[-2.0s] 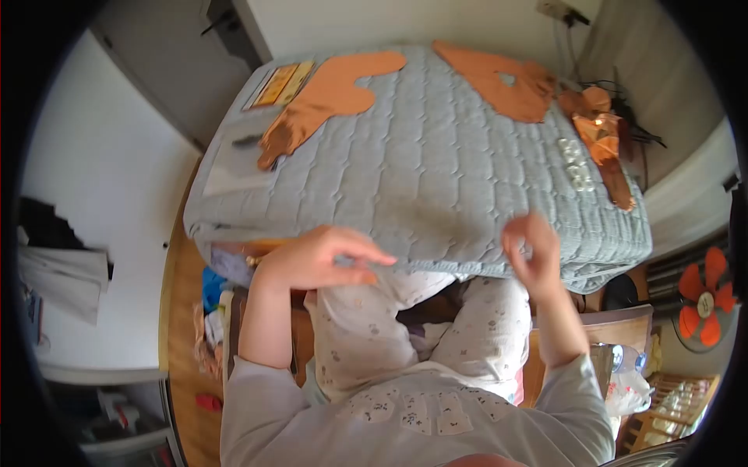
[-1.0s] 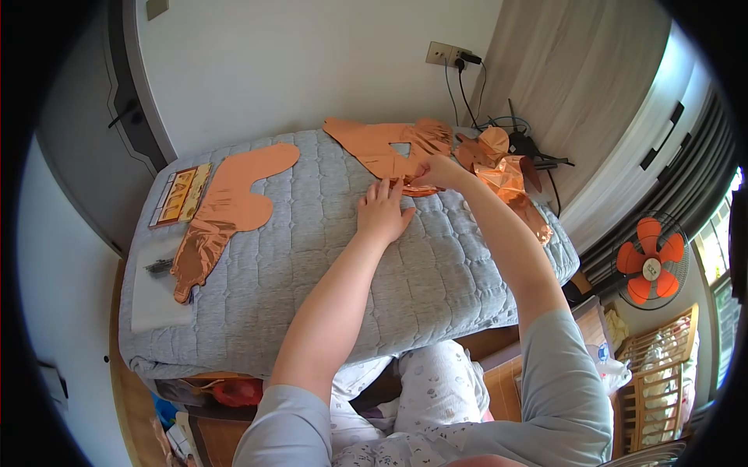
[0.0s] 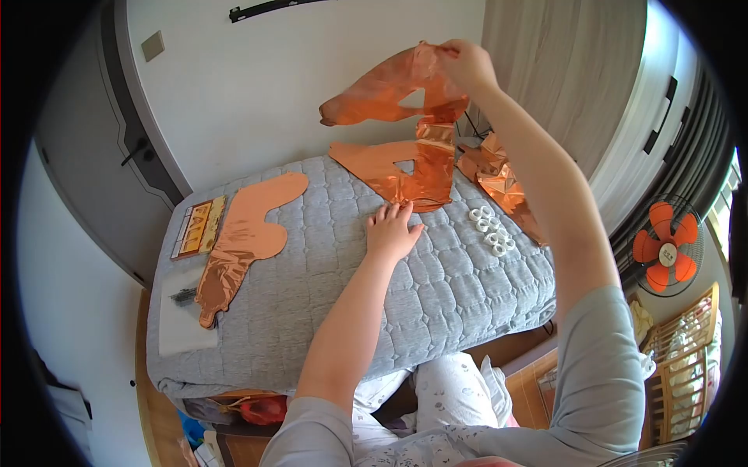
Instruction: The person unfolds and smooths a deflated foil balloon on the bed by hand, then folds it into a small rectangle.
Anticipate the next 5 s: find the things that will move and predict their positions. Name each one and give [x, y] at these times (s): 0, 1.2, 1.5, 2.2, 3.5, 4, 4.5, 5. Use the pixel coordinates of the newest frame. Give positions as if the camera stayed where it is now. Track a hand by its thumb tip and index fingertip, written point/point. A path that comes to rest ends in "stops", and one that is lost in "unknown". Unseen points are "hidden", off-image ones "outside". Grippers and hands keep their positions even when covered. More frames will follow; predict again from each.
copper foil letter A balloon: [403, 86] [434, 383] [348, 305] [330, 299] [336, 295] stops
copper foil letter F balloon: [247, 231] [247, 231] [247, 231] [247, 231] [241, 233] [346, 140] [428, 244] [396, 287]
left hand: [420, 227]/[407, 202] [359, 399]/[351, 408] [284, 284]/[282, 295] [173, 299]/[164, 297] [196, 317]/[197, 317] [200, 317]/[201, 320] [232, 326]/[232, 323] [374, 301]/[358, 267]
right hand: [440, 50]/[440, 44] [433, 254]/[439, 245] [347, 235]/[355, 219] [340, 341]/[332, 316] [200, 283]/[206, 283] [370, 126]/[369, 125] [383, 326]/[385, 338] [373, 374]/[379, 381]

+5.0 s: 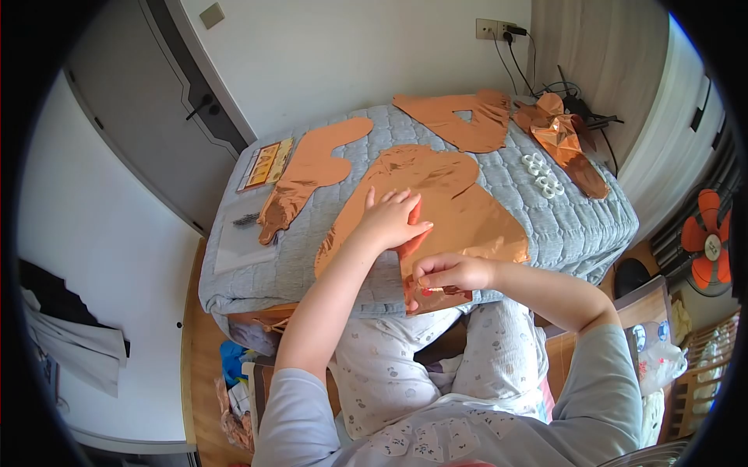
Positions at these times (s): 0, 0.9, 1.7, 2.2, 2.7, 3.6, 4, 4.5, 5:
copper foil letter F balloon: [450, 216] [438, 203] [438, 202] [459, 189] stops
left hand: [428, 222]/[416, 192] [412, 185]/[399, 156] [416, 183]/[406, 157] [421, 175]/[420, 155] [550, 180]/[555, 168] [591, 186]/[590, 178] [592, 187]/[591, 180] [588, 184]/[585, 180] [586, 182]/[583, 176]
right hand: [419, 283]/[424, 293] [455, 272]/[443, 268] [449, 282]/[439, 271] [544, 214]/[540, 199] [599, 199]/[598, 191] [594, 181]/[591, 183] [595, 183]/[594, 183] [596, 185]/[597, 181] [599, 189]/[596, 184]

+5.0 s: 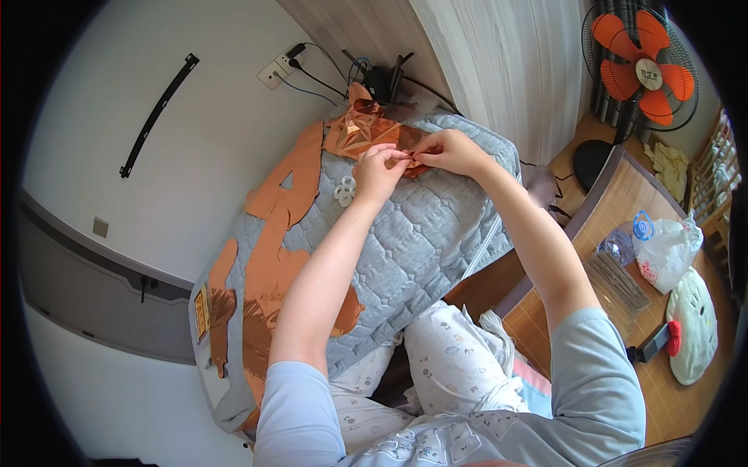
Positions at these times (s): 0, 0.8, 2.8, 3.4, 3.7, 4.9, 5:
copper foil letter L balloon: [374, 134] [370, 131] hidden [168, 202] [224, 266] [259, 305] [259, 306]

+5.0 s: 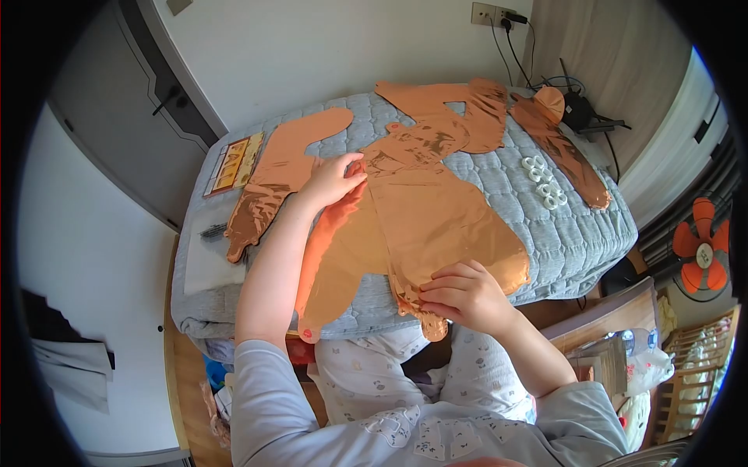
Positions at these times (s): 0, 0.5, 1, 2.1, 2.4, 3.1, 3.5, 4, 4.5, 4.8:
copper foil letter A balloon: [356, 233] [356, 233] [358, 245] [355, 253] [354, 259] stops
copper foil letter L balloon: [418, 210] [420, 213] [410, 221] [404, 225] [405, 227] [406, 228] [409, 225] stops
left hand: [364, 176]/[359, 158] [363, 171]/[357, 154] [352, 208]/[343, 180] [371, 216]/[360, 163] [381, 246]/[382, 179] [381, 243]/[382, 179] [389, 231]/[384, 172] [398, 236]/[393, 176] stops
right hand: [429, 310]/[428, 296] [436, 313]/[430, 290] [465, 199]/[461, 195] [465, 214]/[452, 210] [466, 214]/[453, 209] [465, 212]/[454, 207] [464, 211]/[452, 204] [466, 212]/[452, 205] [466, 210]/[452, 202] [459, 149]/[456, 137]

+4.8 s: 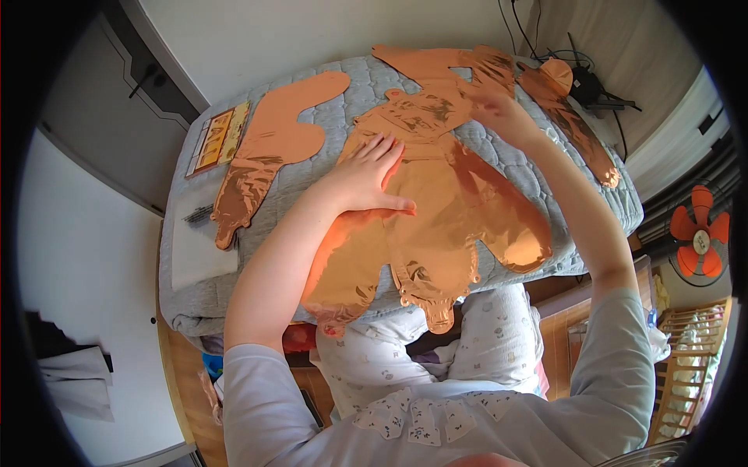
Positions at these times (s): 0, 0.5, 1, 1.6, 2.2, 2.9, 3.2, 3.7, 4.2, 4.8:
copper foil letter L balloon: [427, 196] [429, 193] [430, 193] [428, 196] [430, 197] [415, 185] [415, 184] [413, 185] stops
right hand: [473, 116]/[469, 103] [446, 91]/[467, 86] [434, 92]/[444, 93] [389, 118]/[398, 94] [518, 216]/[530, 200] [427, 220]/[421, 212] [444, 164]/[441, 147] [427, 164]/[428, 139] [418, 170]/[420, 134] [413, 174]/[421, 134]

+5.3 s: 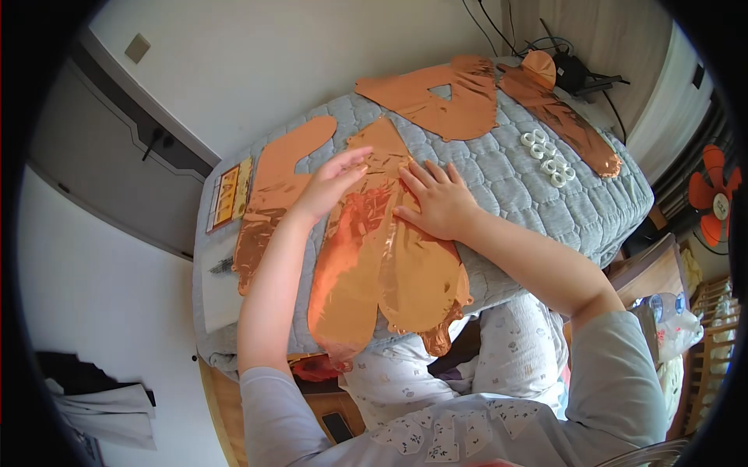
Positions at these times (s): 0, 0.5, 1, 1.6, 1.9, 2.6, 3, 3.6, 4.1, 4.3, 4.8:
copper foil letter L balloon: [392, 216] [397, 230] [393, 230] [396, 238] [400, 241] [403, 235] [398, 249] [396, 248] [398, 242] [406, 249] [396, 239]
left hand: [366, 169]/[368, 146] [406, 143]/[400, 136] [418, 157]/[398, 129] [418, 157]/[395, 127] [422, 145]/[406, 123] [460, 301]/[469, 282] [381, 325]/[402, 304] [387, 320]/[394, 313] [438, 307]/[458, 293] [439, 316]/[460, 277] [423, 299]/[422, 268]

